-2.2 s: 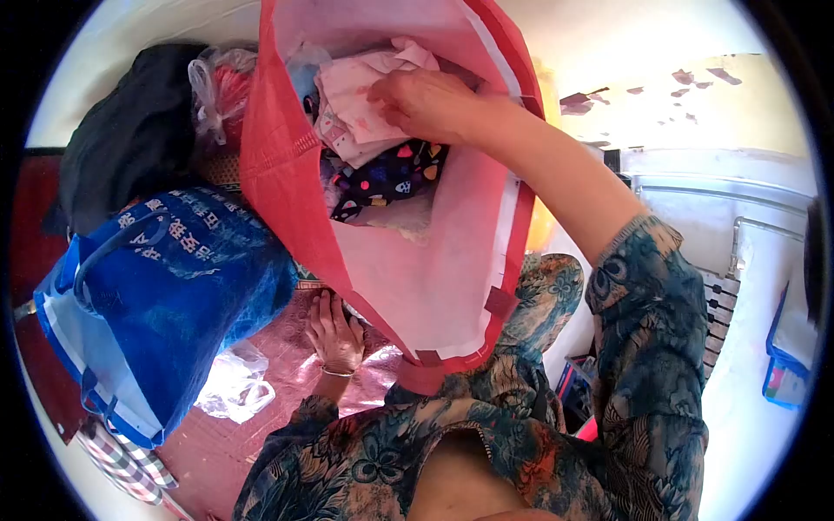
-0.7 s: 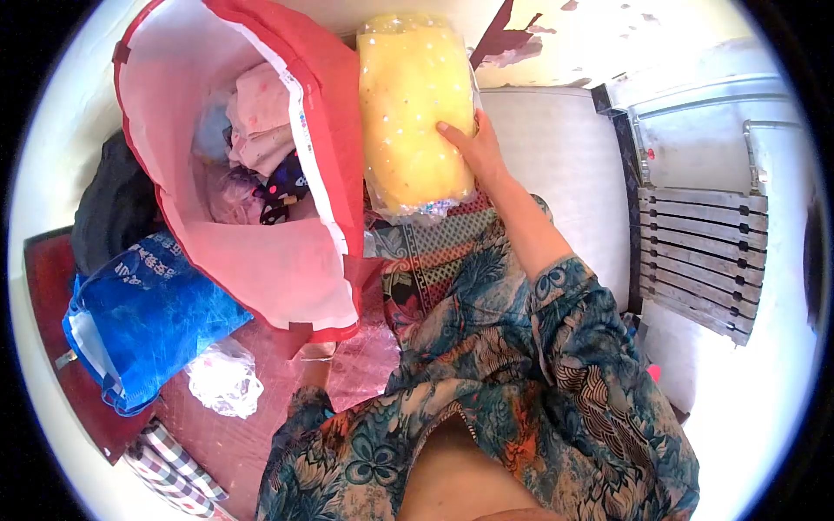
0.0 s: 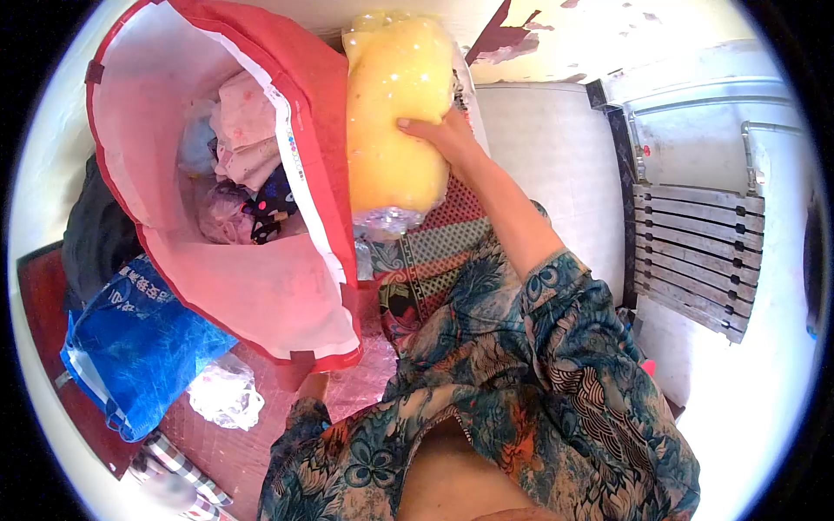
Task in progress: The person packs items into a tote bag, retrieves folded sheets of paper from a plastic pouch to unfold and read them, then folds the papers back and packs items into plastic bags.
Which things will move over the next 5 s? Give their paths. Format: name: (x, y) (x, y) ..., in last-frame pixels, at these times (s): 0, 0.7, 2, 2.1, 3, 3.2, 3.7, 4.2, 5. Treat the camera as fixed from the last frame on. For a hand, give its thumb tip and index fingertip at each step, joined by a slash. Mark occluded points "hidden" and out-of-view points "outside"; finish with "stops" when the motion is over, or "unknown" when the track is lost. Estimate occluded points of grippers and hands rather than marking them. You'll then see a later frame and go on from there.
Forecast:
red tote bag: (241, 182) (241, 182) (281, 276) (278, 272) (218, 201) (237, 260) (223, 252) (256, 197) (292, 144)
yellow tulle dress: (397, 120) (412, 134) (151, 351) (133, 390) (238, 376) (205, 248) (190, 252) (230, 182) (266, 132)
left hand: (328, 327)/(299, 311) (319, 324)/(293, 304) (177, 264)/(157, 244) (179, 272)/(156, 251) (203, 323)/(184, 303) (189, 330)/(161, 310) (152, 315)/(119, 301) (300, 222)/(311, 139) (309, 99)/(284, 67)
right hand: (403, 126)/(410, 98) (427, 172)/(431, 144) unknown

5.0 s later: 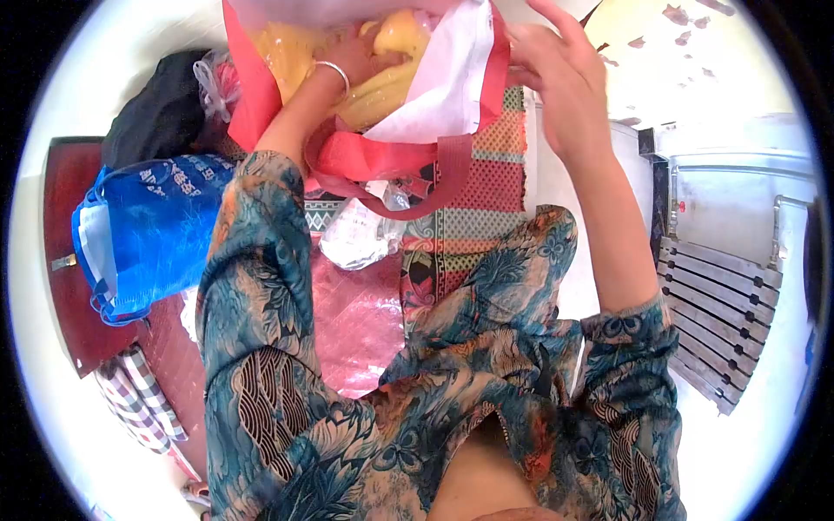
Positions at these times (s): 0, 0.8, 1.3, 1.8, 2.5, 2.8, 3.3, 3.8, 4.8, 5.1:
red tote bag: (367, 91) (349, 150) (430, 169) stops
yellow tulle dress: (352, 68) (458, 206) stops
clear plastic pouch: (365, 228) (365, 228) (365, 228) (374, 213) (564, 325) (570, 339) (566, 345) (568, 340) (584, 302) (582, 295)
left hand: (396, 56)/(380, 22) (318, 63)/(318, 49) (422, 332)/(431, 323) (369, 233)/(374, 220) (572, 320)/(578, 314) (588, 339)/(603, 323) (582, 329)/(589, 319) (585, 337)/(588, 328) (573, 251)/(579, 256) (583, 269)/(580, 269)
right hand: (521, 34)/(524, 5) (515, 249)/(510, 234) (516, 252)/(511, 239) (522, 259)/(520, 245) (586, 341)/(603, 330) (592, 347)/(599, 340) (622, 346)/(631, 332) (590, 340)/(614, 319) (617, 346)/(606, 345) (601, 340)/(602, 337)

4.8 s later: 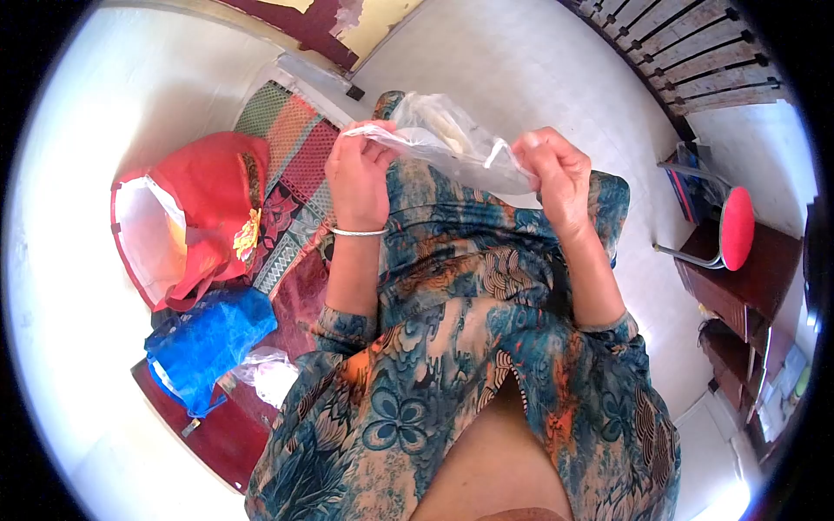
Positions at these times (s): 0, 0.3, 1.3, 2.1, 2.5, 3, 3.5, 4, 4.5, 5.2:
clear plastic pouch: (446, 143) (427, 142) (429, 153) (415, 142) (393, 140) (395, 139) (396, 139) (402, 149) (419, 186) (423, 189)
large white paper sheet with writing: (443, 130) (425, 136) (440, 148) (429, 154) (443, 120) (450, 115) (453, 112) (448, 110) (433, 116) (435, 115)
left hand: (355, 130)/(375, 123) (359, 134)/(375, 132) (387, 160)/(379, 120) (379, 152)/(352, 107) (375, 151)/(340, 100) (383, 150)/(345, 98) (388, 149)/(347, 98) (409, 154)/(366, 99) (405, 155)/(372, 102) (408, 156)/(389, 107)
right hand: (525, 143)/(515, 155) (495, 157)/(498, 153) (462, 183)/(457, 128) (467, 153)/(469, 144) (467, 143)/(460, 139) (471, 138)/(464, 139) (476, 135)/(466, 137) (473, 137)/(460, 137) (474, 160)/(454, 144) (473, 158)/(454, 140)

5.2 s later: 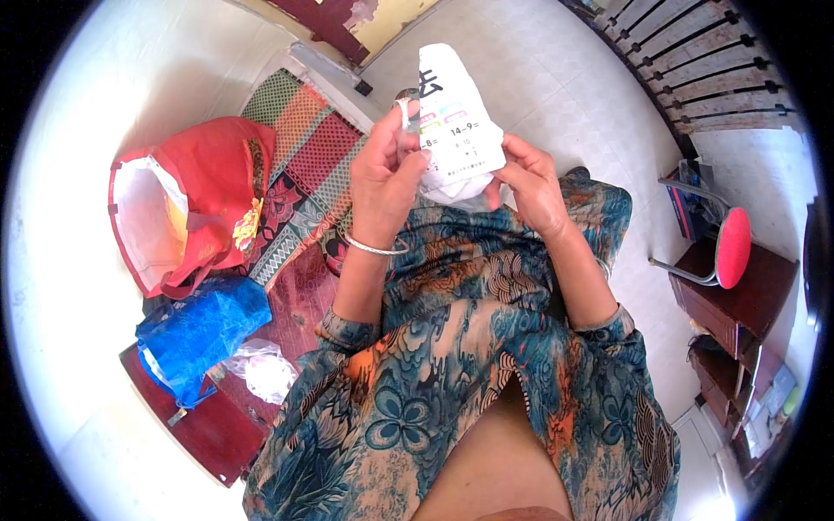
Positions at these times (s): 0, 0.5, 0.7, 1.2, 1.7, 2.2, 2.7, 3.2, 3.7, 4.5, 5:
clear plastic pouch: (443, 190) (477, 198) (487, 197) hidden hidden hidden hidden hidden hidden hidden (535, 181)
large white paper sheet with writing: (457, 117) (487, 129) (491, 129) (459, 130) (462, 130) (457, 156) (448, 157) (460, 169) (476, 166) (466, 168) (464, 174)
thin black pen: hidden hidden hidden hidden hidden (463, 129) (442, 157) (458, 167) (474, 149) (467, 175) (467, 187)
left hand: (428, 155)/(413, 104) (479, 195)/(458, 119) (476, 175)/(456, 123) (438, 154)/(443, 134) (421, 148)/(431, 124) (429, 152)/(435, 139) (410, 143)/(417, 126) (427, 147)/(437, 131) (451, 155)/(453, 136) (454, 167)/(449, 151) (457, 177)/(451, 154)
right hand: (492, 162)/(473, 143) (490, 150)/(484, 129) (489, 151)/(486, 133) (478, 157)/(482, 130) (479, 162)/(501, 110) (493, 160)/(491, 128) (492, 164)/(483, 156) (489, 156)/(494, 132) (503, 143)/(513, 131) (478, 184)/(485, 175) (475, 190)/(482, 185)

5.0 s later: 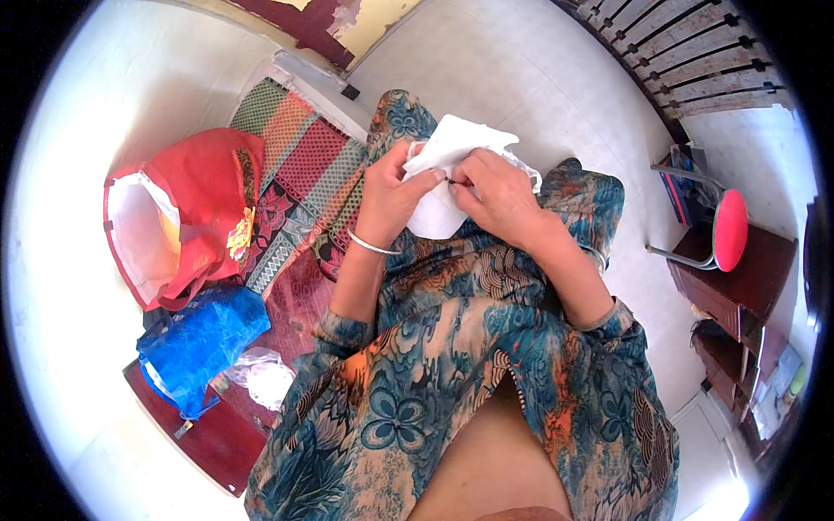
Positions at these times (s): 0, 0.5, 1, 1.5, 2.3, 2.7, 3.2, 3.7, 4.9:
clear plastic pouch: (521, 172) (503, 182) (508, 200) (397, 144) (425, 189) (436, 194) (301, 182) (294, 186) (294, 186)
large white paper sheet with writing: (450, 169) (437, 169) (454, 161) (486, 153) (505, 137) (509, 134) (505, 134) (473, 168) (457, 140)
small white paper sheet: hidden hidden (391, 145) (342, 142) (388, 137) (401, 148) (287, 204) (307, 209) (307, 209)
thin black pen: (453, 182) (534, 155) (532, 135) (560, 131) (579, 133) (581, 134) (582, 131) (553, 136) (544, 146)
left hand: (442, 173)/(435, 151) (414, 165)/(411, 150) (404, 156)/(409, 145) (339, 162)/(333, 145) (375, 152)/(367, 138) (379, 155)/(373, 144) (282, 214)/(279, 212) (383, 169)/(361, 132) (413, 137)/(412, 125)
right hand: (462, 185)/(468, 180) (514, 157)/(510, 145) (517, 133)/(501, 131) (544, 130)/(530, 130) (562, 128)/(551, 122) (565, 128)/(553, 122) (566, 123)/(555, 121) (528, 130)/(522, 138) (517, 152)/(517, 153)

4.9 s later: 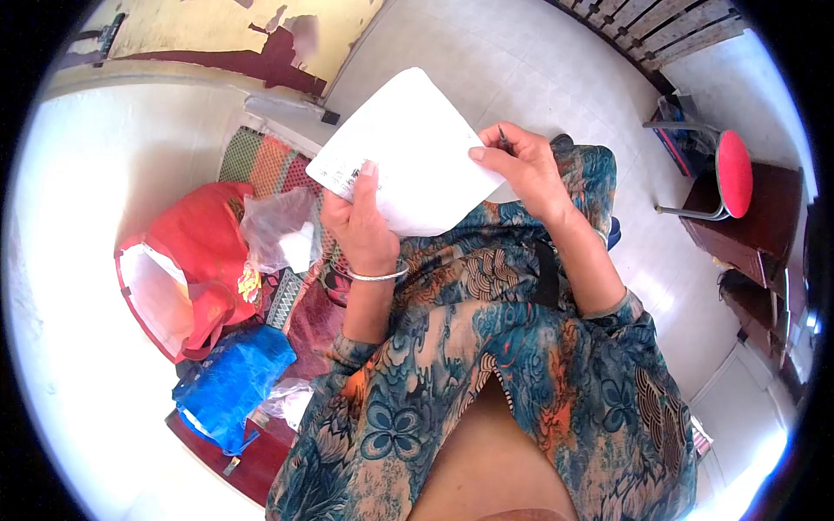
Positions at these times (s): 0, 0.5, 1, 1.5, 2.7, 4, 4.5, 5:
large white paper sheet with writing: (410, 156) (433, 164) (442, 163) (442, 163) (443, 148) (430, 147) (429, 150) (373, 240)
thin black pen: (503, 138) (510, 133) (520, 126) (521, 127) (540, 132) (526, 140) (521, 144) (474, 143)
left hand: (365, 166)/(364, 153) (396, 183)/(391, 161) (410, 186)/(407, 162) (403, 180)/(404, 158) (408, 181)/(416, 158) (381, 174)/(404, 157) (384, 175)/(403, 158) (336, 256)/(348, 249)
right hand: (474, 152)/(478, 152) (480, 141)/(480, 144) (491, 130)/(489, 138) (493, 134)/(491, 135) (503, 120)/(500, 117) (491, 134)/(489, 135) (488, 140)/(487, 139) (460, 155)/(453, 153)

